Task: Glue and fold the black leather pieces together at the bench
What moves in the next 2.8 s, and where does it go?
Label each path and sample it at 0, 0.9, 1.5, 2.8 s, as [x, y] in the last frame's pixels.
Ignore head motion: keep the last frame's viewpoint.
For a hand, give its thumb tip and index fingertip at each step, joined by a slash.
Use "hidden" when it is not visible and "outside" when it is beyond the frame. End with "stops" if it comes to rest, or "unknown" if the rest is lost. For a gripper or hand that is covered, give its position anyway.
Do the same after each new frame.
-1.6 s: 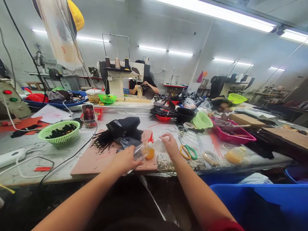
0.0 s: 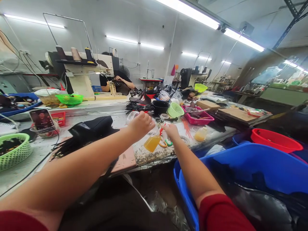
clear plastic bottle with white cap: [137, 120] [146, 124] [140, 120] [143, 117]
left hand: [146, 125]/[150, 124] [156, 130]/[160, 132] [149, 129]/[155, 130] [154, 126]/[158, 125]

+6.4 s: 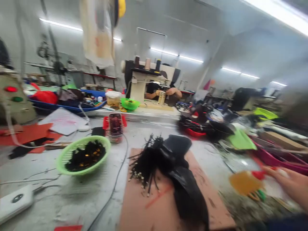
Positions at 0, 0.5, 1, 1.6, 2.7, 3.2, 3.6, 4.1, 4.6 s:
amber glue squeeze bottle with red nozzle: hidden [240, 177] [226, 172] [211, 167] [195, 162] [204, 164] [212, 167] [228, 175] [231, 183]
small white tissue wad: hidden hidden [238, 170] [217, 168] hidden [208, 160] [215, 160] [218, 172] [225, 176]

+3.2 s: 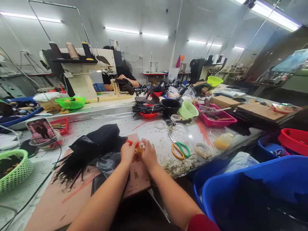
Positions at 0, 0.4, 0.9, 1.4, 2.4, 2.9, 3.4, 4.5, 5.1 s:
amber glue squeeze bottle with red nozzle: [140, 150] [145, 150] [142, 157] [144, 163] [143, 164] [149, 162] [147, 162] [145, 167] [143, 167]
small white tissue wad: [142, 146] [150, 143] [145, 155] [148, 156] [148, 161] [166, 162] [153, 159] [149, 157] [145, 167]
right hand: [144, 148]/[140, 141] [148, 142]/[148, 141] [148, 154]/[145, 149] [149, 160]/[145, 156] [148, 161]/[143, 159] [165, 161]/[161, 160] [153, 160]/[148, 158] [150, 159]/[146, 158] [149, 163]/[145, 162]

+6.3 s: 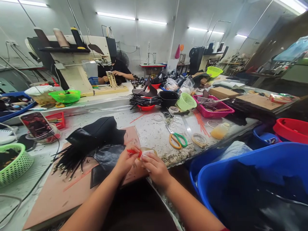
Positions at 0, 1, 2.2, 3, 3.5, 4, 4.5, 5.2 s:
amber glue squeeze bottle with red nozzle: [146, 155] [143, 154] [141, 156] [141, 155] [148, 152] [141, 147] [141, 142] [134, 135]
small white tissue wad: [147, 154] [147, 153] [142, 151] [145, 158] [143, 151] [146, 148] [166, 147] [151, 139]
left hand: [139, 153]/[139, 155] [138, 151]/[135, 151] [139, 153]/[136, 154] [141, 155]/[139, 156] [141, 148]/[138, 149] [136, 132]/[137, 134] [134, 131]/[131, 133] [128, 126]/[122, 126]
right hand: [148, 163]/[141, 163] [153, 161]/[145, 161] [150, 158]/[142, 151] [152, 163]/[145, 158] [150, 161]/[142, 159] [151, 150]/[143, 145] [163, 146]/[157, 144] [148, 137]/[147, 137]

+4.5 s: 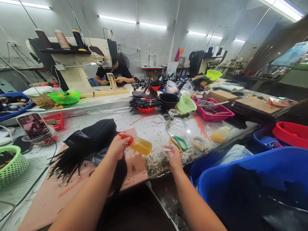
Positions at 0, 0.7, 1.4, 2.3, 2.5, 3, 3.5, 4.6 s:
amber glue squeeze bottle with red nozzle: [141, 145] [134, 137] [129, 145] [134, 154] [130, 155] [130, 154] [134, 154] [135, 155]
small white tissue wad: [167, 150] [150, 141] [143, 144] [147, 151] [133, 154] [134, 153] [139, 144] [143, 159]
left hand: [134, 134]/[131, 136] [128, 129]/[122, 129] [120, 133]/[118, 140] [124, 142]/[121, 147] [123, 141]/[122, 146] [123, 141]/[124, 144] [124, 140]/[124, 144] [129, 142]/[126, 146]
right hand: [163, 149]/[157, 147] [147, 139]/[147, 139] [144, 147]/[141, 143] [149, 155]/[139, 151] [139, 157]/[129, 157] [141, 157]/[133, 160] [145, 147]/[135, 149] [143, 155]/[142, 155]

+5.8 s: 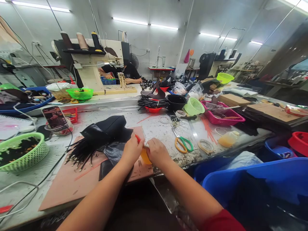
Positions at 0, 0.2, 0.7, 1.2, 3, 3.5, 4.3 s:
amber glue squeeze bottle with red nozzle: [144, 154] [147, 153] [148, 153] [143, 150] hidden [160, 168] [187, 178]
small white tissue wad: [146, 145] [159, 141] [153, 143] [157, 146] hidden hidden hidden
left hand: [142, 139]/[141, 143] [142, 139]/[141, 142] [145, 138]/[143, 140] [136, 136]/[135, 138] unknown
right hand: [149, 146]/[147, 147] [157, 142]/[153, 141] [153, 143]/[152, 145] [159, 147]/[154, 145] unknown

